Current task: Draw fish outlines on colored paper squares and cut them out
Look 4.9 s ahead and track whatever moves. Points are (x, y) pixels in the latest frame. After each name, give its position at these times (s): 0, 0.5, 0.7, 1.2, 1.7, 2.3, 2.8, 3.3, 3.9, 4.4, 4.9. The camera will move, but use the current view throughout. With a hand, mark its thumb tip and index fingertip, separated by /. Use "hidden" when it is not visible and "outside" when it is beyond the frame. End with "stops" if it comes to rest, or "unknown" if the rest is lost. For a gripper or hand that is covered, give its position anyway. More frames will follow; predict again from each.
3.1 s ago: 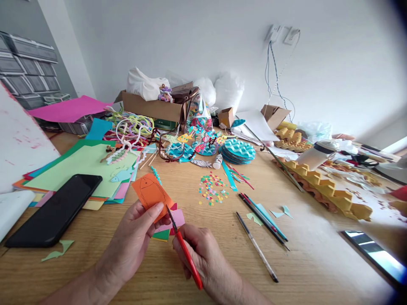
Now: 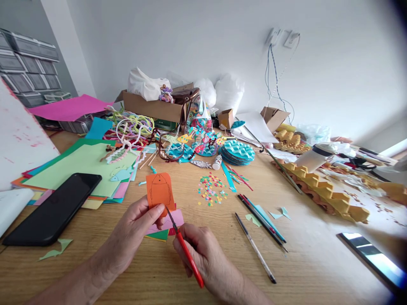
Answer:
orange paper with fish outline: (160, 192) (160, 193) (160, 193) (160, 193) (157, 198) (163, 202) (163, 220) (158, 225) stops
red-handled scissors: (182, 243) (182, 243) (181, 243) (182, 243) (184, 243) (197, 244) (193, 246) (191, 249) stops
left hand: (166, 205)/(163, 217) (162, 203)/(161, 216) (163, 204)/(163, 214) (165, 205)/(162, 217) (165, 199)/(166, 196) (150, 186)/(160, 183) (168, 208)/(173, 204) (167, 210)/(166, 218) stops
right hand: (173, 235)/(184, 255) (172, 237)/(185, 254) (172, 239)/(183, 254) (173, 238)/(186, 253) (173, 238)/(181, 253) (185, 226)/(180, 244) (179, 232)/(177, 249) (178, 237)/(176, 253) (177, 239)/(175, 257) (179, 236)/(180, 255) (177, 240)/(178, 257)

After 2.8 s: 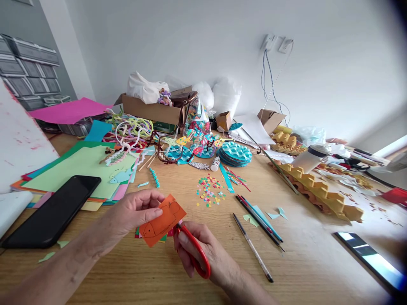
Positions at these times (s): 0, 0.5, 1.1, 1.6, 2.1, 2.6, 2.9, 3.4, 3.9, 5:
orange paper with fish outline: (162, 220) (157, 225) (157, 228) stops
left hand: (167, 208)/(172, 204) (166, 210)/(165, 218) (166, 211)/(164, 222) (168, 210)/(165, 221) (166, 211)/(165, 220) (166, 213)/(169, 222) (166, 214)/(167, 222) (167, 213)/(168, 219) (168, 212)/(165, 221) (166, 214)/(163, 222)
right hand: (177, 231)/(175, 249) (176, 237)/(175, 253) (176, 238)/(174, 257) (177, 236)/(179, 255) (176, 240)/(177, 257) (175, 240)/(176, 257) (174, 238)/(178, 258) (173, 237)/(179, 255) (174, 239)/(178, 256) (170, 237)/(180, 255)

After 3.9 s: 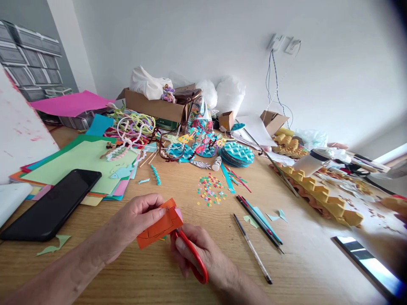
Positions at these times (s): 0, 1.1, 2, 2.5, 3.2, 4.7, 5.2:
orange paper with fish outline: (160, 225) (159, 226) (169, 209) (167, 205) (162, 206) (154, 207) (153, 208)
red-handled scissors: (189, 250) (189, 249) (196, 240) (193, 242) (191, 243) (186, 248) (184, 244)
left hand: (170, 210)/(167, 219) (169, 211)/(165, 220) (168, 204)/(174, 204) (177, 209)/(171, 220) (173, 206)/(166, 220) (169, 206)/(164, 208) (169, 206)/(164, 209)
right hand: (177, 238)/(179, 255) (172, 236)/(181, 254) (184, 221)/(182, 240) (180, 219)/(177, 240) (180, 224)/(176, 244) (172, 234)/(177, 254) (171, 239)/(178, 255)

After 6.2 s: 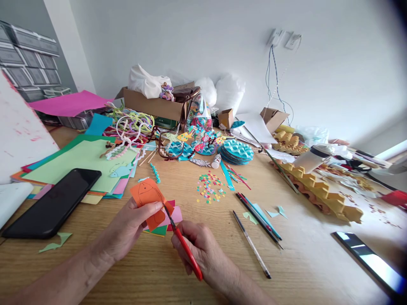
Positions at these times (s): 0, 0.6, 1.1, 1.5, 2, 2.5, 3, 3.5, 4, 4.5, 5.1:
orange paper with fish outline: (151, 202) (153, 205) (157, 208) (158, 208) (159, 209) (159, 208) (158, 207) (154, 205) stops
left hand: (166, 202)/(158, 203) (163, 199)/(158, 202) (165, 201)/(165, 204) (167, 203)/(165, 210) (168, 204)/(165, 210) (168, 204)/(164, 210) (167, 202)/(167, 205) (166, 201)/(162, 204) (166, 199)/(162, 204) (166, 198)/(162, 203) (165, 201)/(158, 205)
right hand: (170, 234)/(182, 252) (171, 232)/(175, 248) (174, 227)/(173, 247) (174, 226)/(169, 244) (173, 226)/(163, 242) (173, 224)/(169, 244) (173, 225)/(173, 246) (170, 230)/(176, 249) (172, 230)/(178, 251) (171, 233)/(179, 253) (170, 234)/(180, 252)

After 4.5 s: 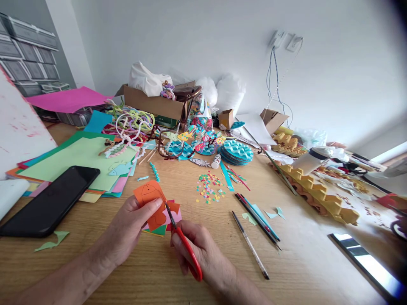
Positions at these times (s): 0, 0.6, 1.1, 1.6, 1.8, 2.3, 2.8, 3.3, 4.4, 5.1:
left hand: (166, 197)/(162, 202) (165, 201)/(158, 205) (164, 200)/(159, 204) (164, 200)/(162, 203) (166, 201)/(166, 203) (168, 202)/(170, 205) (167, 201)/(169, 204) (168, 203)/(167, 206) (168, 204)/(166, 207) (167, 203)/(163, 211)

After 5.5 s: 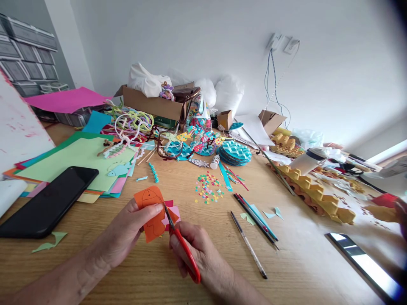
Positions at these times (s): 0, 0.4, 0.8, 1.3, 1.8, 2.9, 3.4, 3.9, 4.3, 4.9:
left hand: (165, 204)/(157, 212) (166, 204)/(159, 214) (166, 204)/(160, 214) (165, 203)/(160, 213) (164, 201)/(159, 211) (164, 201)/(163, 207) stops

